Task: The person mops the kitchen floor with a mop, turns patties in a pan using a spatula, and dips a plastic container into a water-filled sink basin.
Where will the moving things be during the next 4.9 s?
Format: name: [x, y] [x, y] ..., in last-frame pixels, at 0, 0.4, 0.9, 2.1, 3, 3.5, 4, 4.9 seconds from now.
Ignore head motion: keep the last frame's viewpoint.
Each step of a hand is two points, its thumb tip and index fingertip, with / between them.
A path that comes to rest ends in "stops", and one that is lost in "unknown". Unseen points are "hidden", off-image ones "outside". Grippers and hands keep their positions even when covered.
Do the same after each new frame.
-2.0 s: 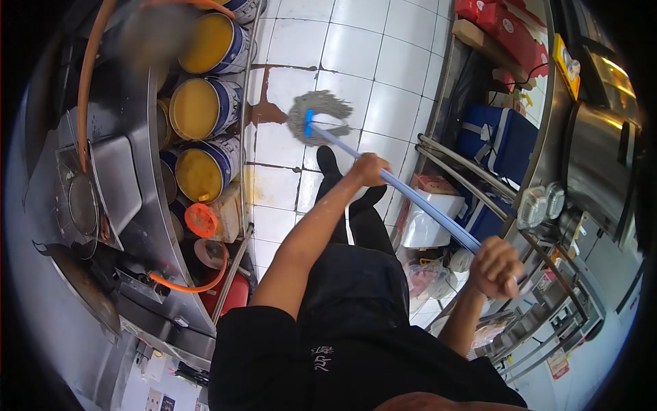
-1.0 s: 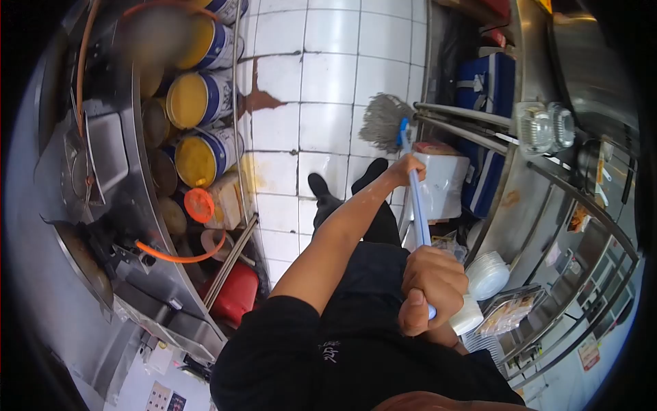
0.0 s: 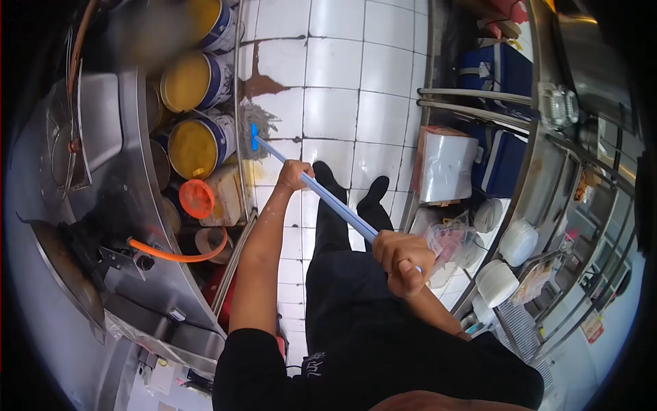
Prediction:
string mop with light blue handle: [280, 157] [411, 168] [410, 173] [443, 249] [305, 261] [400, 276] [371, 256] [413, 277]
left hand: [314, 171]/[307, 175] [416, 187]/[408, 188] [431, 197]/[429, 194] [444, 242]/[437, 241] [318, 247]/[315, 247] [413, 258]/[407, 257] [401, 251]/[402, 249] [418, 254]/[410, 255]
right hand: [406, 262]/[402, 272] [432, 314]/[439, 316] [515, 326]/[509, 312] [446, 352]/[454, 350] [373, 351]/[374, 349] [388, 374]/[396, 373] [452, 368]/[454, 359] [405, 375]/[410, 375]

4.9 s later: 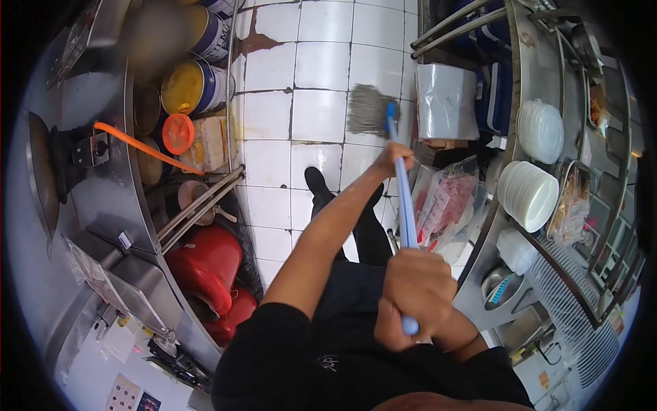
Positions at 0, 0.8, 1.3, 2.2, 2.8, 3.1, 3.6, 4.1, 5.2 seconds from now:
string mop with light blue handle: [395, 142] [294, 126] [366, 180] [409, 191] [346, 138] [350, 138] [399, 161] [301, 147] [398, 179]
left hand: [411, 163]/[401, 163] [329, 150]/[329, 148] [388, 194]/[382, 192] [423, 205]/[421, 203] [375, 168]/[372, 165] [373, 161]/[370, 161] [433, 190]/[430, 189] [362, 168]/[358, 167] [421, 205]/[416, 204]
right hand: [386, 303]/[398, 302] [422, 243]/[415, 250] [421, 347]/[423, 347] [526, 348]/[509, 346] [489, 289]/[474, 289] [489, 287]/[470, 296] [456, 331]/[455, 319] [472, 296]/[469, 289] [399, 336]/[416, 332]

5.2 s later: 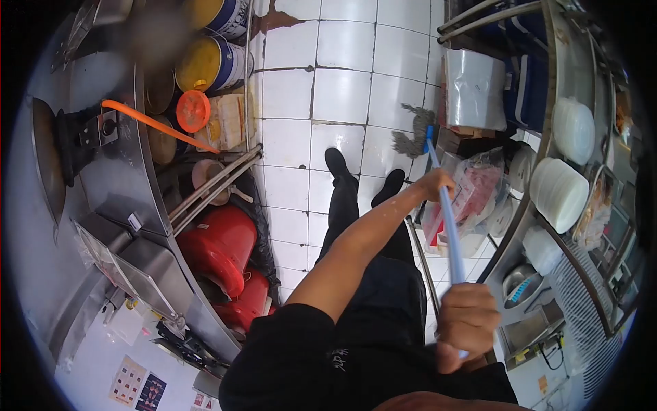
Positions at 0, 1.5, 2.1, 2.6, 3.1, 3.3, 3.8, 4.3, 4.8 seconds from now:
string mop with light blue handle: [436, 165] [463, 201] [343, 222] [280, 229] [411, 290] [425, 286] [310, 276] [303, 290] [401, 325]
left hand: [451, 195]/[446, 192] [450, 213]/[442, 211] [393, 224]/[388, 223] [310, 224]/[305, 224] [416, 268]/[411, 267] [440, 275]/[434, 274] [350, 263]/[349, 261] [321, 272]/[316, 272] [415, 303]/[410, 303]
right hand: [446, 342]/[458, 335] [464, 360]/[471, 359] outside/[412, 393] [340, 349]/[345, 345] [401, 400]/[407, 399] [419, 396]/[426, 389] [373, 390]/[381, 380] [344, 374]/[350, 374] [387, 402]/[391, 401]

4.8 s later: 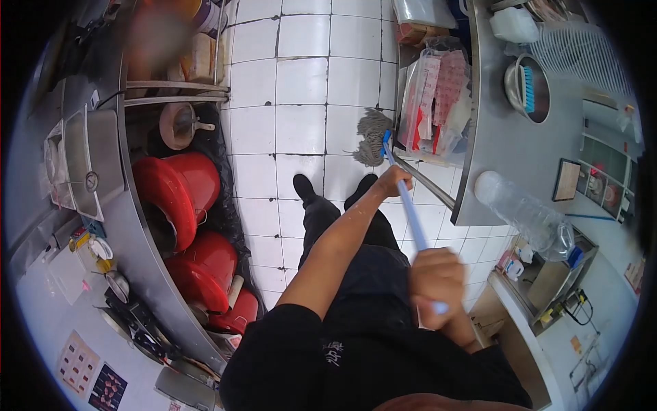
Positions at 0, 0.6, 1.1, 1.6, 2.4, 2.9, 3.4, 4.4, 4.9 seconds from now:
string mop with light blue handle: [393, 164] [250, 175] [268, 200] [396, 267] [394, 230] [409, 149] [394, 206] [354, 178] [342, 208]
left hand: [410, 184]/[402, 184] [302, 189]/[300, 187] [297, 203]/[290, 205] [398, 263]/[393, 261] [384, 288]/[385, 282] [390, 184]/[391, 181] [390, 265]/[396, 264] [360, 226]/[362, 223] [354, 268]/[358, 264]
right hand: [412, 296]/[421, 295] [318, 293]/[339, 290] [314, 324]/[322, 326] [411, 396]/[415, 394] [402, 332]/[398, 342] [402, 236]/[401, 240] [411, 313]/[408, 316] [384, 272]/[380, 280] [381, 315]/[379, 321]

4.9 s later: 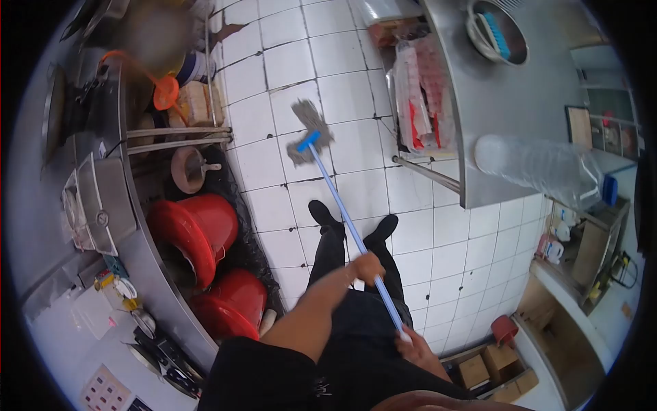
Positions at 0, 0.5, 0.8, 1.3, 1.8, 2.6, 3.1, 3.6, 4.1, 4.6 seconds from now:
string mop with light blue handle: [347, 219] [277, 144] [307, 192] [294, 169] [299, 164] [343, 225] [253, 144] [308, 233] [241, 186] [374, 250]
left hand: [373, 281]/[377, 277] [292, 174]/[295, 171] [341, 246]/[341, 241] [320, 215]/[320, 212] [320, 207]/[318, 202] [377, 281]/[379, 275] [276, 165]/[272, 163] [351, 287]/[352, 282] [281, 203]/[276, 200] [403, 253]/[393, 253]
right hand: [405, 327]/[402, 334] [314, 210]/[311, 216] [368, 290]/[363, 296] [341, 258]/[335, 264] [336, 256]/[329, 262] [407, 330]/[403, 337] [288, 200]/[282, 206] [377, 337]/[371, 345] [294, 269]/[302, 282] [425, 380]/[436, 382]

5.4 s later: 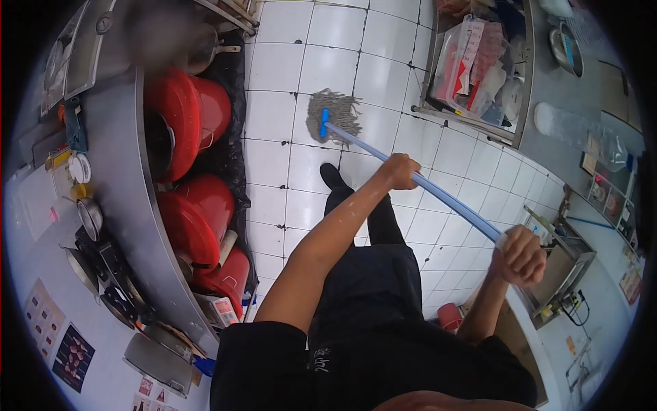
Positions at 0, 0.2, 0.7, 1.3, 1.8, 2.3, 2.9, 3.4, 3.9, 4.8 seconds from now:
string mop with light blue handle: [376, 153] [336, 152] [321, 173] [464, 223] [380, 196] [297, 195] [460, 281] [428, 281] [309, 276] [417, 325]
left hand: [417, 183]/[415, 178] [378, 172]/[377, 169] [328, 187]/[324, 187] [457, 234]/[450, 233] [413, 214]/[406, 213] [312, 204]/[308, 204] [450, 275]/[445, 273] [445, 277]/[440, 276] [342, 267]/[339, 266] [423, 310]/[418, 310]
right hand: [545, 262]/[525, 274] [506, 246]/[488, 257] [410, 258]/[404, 270] [482, 327]/[480, 332] [484, 343]/[471, 333] [373, 279]/[375, 284] [481, 359]/[477, 363] [454, 375]/[456, 367] [383, 369]/[383, 360] [432, 390]/[430, 389]

